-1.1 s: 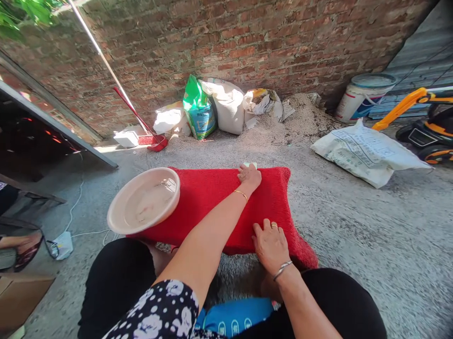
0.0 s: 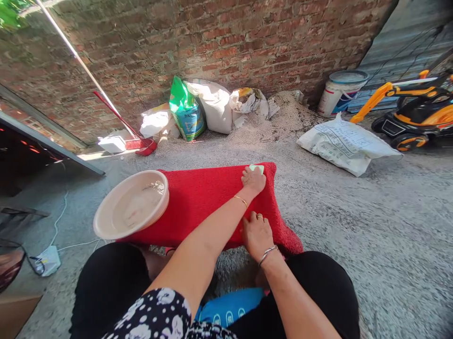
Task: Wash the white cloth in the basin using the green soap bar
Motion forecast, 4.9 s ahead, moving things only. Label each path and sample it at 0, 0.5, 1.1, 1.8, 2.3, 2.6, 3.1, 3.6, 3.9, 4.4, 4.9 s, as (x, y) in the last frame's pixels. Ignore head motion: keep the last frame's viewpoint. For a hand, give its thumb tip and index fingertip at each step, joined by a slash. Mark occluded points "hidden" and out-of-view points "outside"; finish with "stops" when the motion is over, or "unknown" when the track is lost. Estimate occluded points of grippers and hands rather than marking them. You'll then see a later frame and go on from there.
light green soap bar: (256, 169) (218, 169) (263, 177) (198, 184) (283, 190) (243, 185) (218, 194) (280, 198) (199, 201) (254, 209) (231, 205)
left hand: (262, 175)/(258, 172) (223, 173)/(219, 168) (268, 185)/(265, 179) (205, 188)/(201, 183) (287, 200)/(283, 190) (247, 192)/(244, 183) (223, 201)/(220, 193) (285, 210)/(282, 199) (206, 208)/(202, 198) (259, 223)/(254, 208) (237, 217)/(233, 202)
right hand: (246, 226)/(244, 223) (244, 227)/(244, 222) (247, 228)/(245, 224) (252, 220)/(251, 217) (266, 217)/(258, 217) (266, 218)/(257, 216) (284, 215)/(275, 214) (285, 213)/(278, 213) (276, 215)/(267, 216) (287, 216)/(279, 217) (286, 218)/(279, 220)

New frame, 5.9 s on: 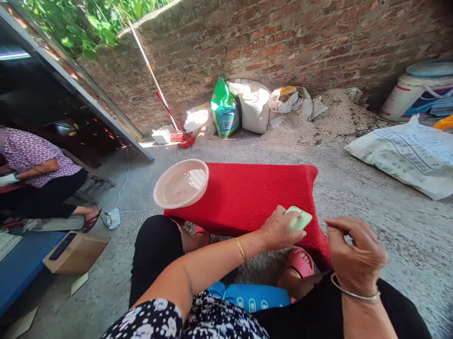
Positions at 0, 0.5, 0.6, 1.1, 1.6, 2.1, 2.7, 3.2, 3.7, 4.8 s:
light green soap bar: (297, 218) (218, 193) (230, 196) (274, 190) (235, 181) (267, 176) (247, 160) (301, 173) (231, 167) (221, 173)
left hand: (301, 233)/(297, 215) (224, 199)/(221, 193) (235, 203)/(232, 195) (279, 201)/(275, 191) (242, 188)/(237, 182) (272, 181)/(268, 175) (252, 163)/(248, 162) (304, 180)/(299, 173) (237, 172)/(233, 169) (229, 176)/(225, 173)
right hand: (333, 223)/(325, 225) (316, 221)/(308, 221) (316, 221)/(309, 221) (302, 220)/(296, 221) (304, 221)/(297, 221) (297, 224)/(290, 224) (298, 225)/(290, 225) (303, 226)/(294, 227) (297, 229)/(288, 229) (292, 228)/(283, 227)

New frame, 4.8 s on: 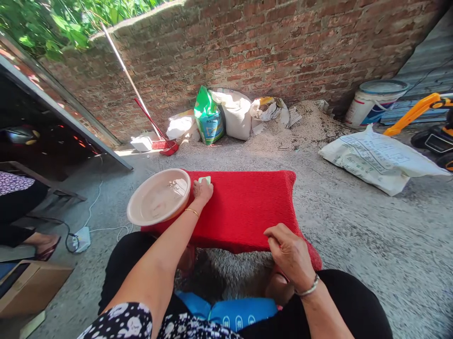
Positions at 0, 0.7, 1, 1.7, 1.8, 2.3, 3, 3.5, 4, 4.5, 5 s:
light green soap bar: (205, 182) (303, 194) (216, 183) (303, 198) (316, 205) (208, 193) (303, 207) (222, 202) (216, 210) (225, 214) (223, 275)
left hand: (213, 184)/(208, 181) (307, 204)/(302, 193) (222, 188)/(218, 182) (308, 211)/(303, 203) (321, 215)/(315, 205) (214, 198)/(212, 192) (307, 220)/(302, 210) (225, 210)/(224, 201) (219, 218)/(217, 208) (230, 226)/(230, 215) (219, 291)/(225, 281)
right hand: (273, 236)/(264, 236) (283, 237)/(274, 236) (279, 236)/(270, 235) (288, 237)/(280, 236) (289, 236)/(280, 235) (279, 234)/(271, 234) (289, 236)/(281, 236) (288, 236)/(280, 235) (285, 234)/(279, 233) (280, 231)/(275, 230) (266, 223)/(275, 211)

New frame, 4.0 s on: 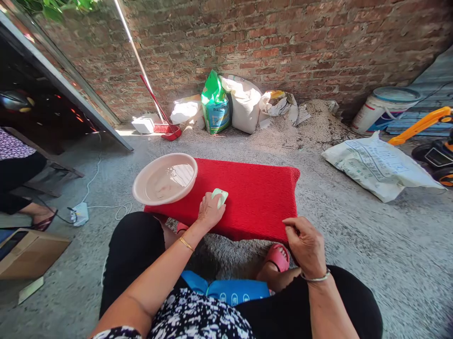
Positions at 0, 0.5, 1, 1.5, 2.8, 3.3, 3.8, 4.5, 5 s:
light green soap bar: (219, 198) (229, 202) (222, 258) (219, 253) (202, 234) (210, 196) (214, 208) (223, 205) (223, 207)
left hand: (222, 205)/(220, 196) (233, 214)/(233, 204) (218, 271)/(224, 263) (212, 266)/(219, 256) (197, 245)/(207, 234) (214, 203)/(211, 193) (210, 213)/(213, 201) (218, 217)/(220, 195) (204, 209)/(211, 200)
right hand: (289, 225)/(282, 223) (284, 222)/(277, 221) (268, 214)/(278, 204) (271, 214)/(279, 206) (232, 200)/(238, 192) (230, 199)/(237, 191) (230, 199)/(236, 192) (218, 206)/(226, 201) (220, 215)/(223, 205)

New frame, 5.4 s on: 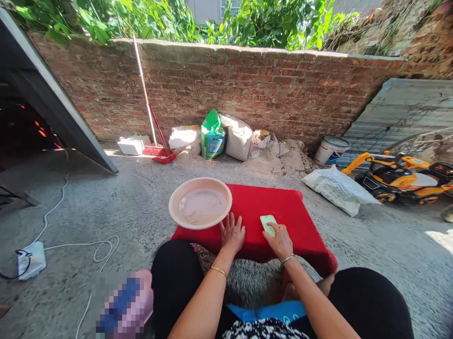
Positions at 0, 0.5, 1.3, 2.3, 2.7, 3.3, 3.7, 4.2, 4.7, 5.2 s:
light green soap bar: (269, 225) (261, 227) hidden (269, 225) (270, 226) (291, 222) (278, 215) (280, 237) (291, 234) (245, 233)
left hand: (243, 228)/(240, 217) (254, 231)/(252, 217) (267, 239)/(269, 227) (236, 229)/(240, 226) (235, 231)/(237, 226) (235, 232)/(237, 226) (236, 231)/(237, 226) (237, 232)/(238, 225) (237, 233)/(238, 226) (225, 236)/(228, 234)
right hand: (265, 232)/(266, 225) (258, 235)/(258, 227) (259, 234)/(258, 229) (265, 233)/(267, 226) (268, 233)/(270, 226) (283, 224)/(288, 220) (275, 220)/(279, 216) (278, 245)/(280, 238) (287, 239)/(290, 234) (247, 245)/(246, 232)

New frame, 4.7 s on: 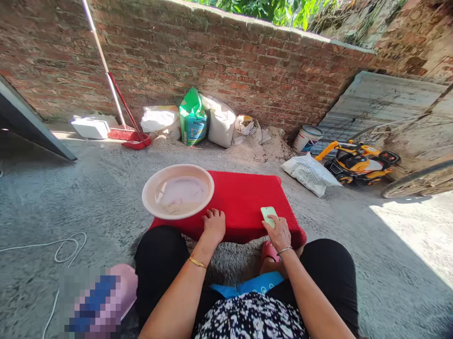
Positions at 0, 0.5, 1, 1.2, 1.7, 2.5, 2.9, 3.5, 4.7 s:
light green soap bar: (269, 217) (226, 219) (218, 223) (236, 218) (221, 213) (246, 208) (244, 212) (258, 216) (253, 205)
left hand: (218, 220)/(220, 213) (206, 224)/(209, 221) (196, 226)/(199, 224) (194, 228)/(197, 225) (195, 228)/(198, 225) (212, 221)/(213, 219) (215, 223)/(215, 216) (217, 230)/(216, 213) (225, 226)/(221, 207)
right hand: (265, 222)/(268, 217) (228, 231)/(228, 218) (219, 232)/(221, 220) (231, 228)/(234, 218) (219, 223)/(222, 214) (239, 215)/(244, 209) (240, 221)/(243, 214) (255, 226)/(259, 220) (251, 211)/(255, 207)

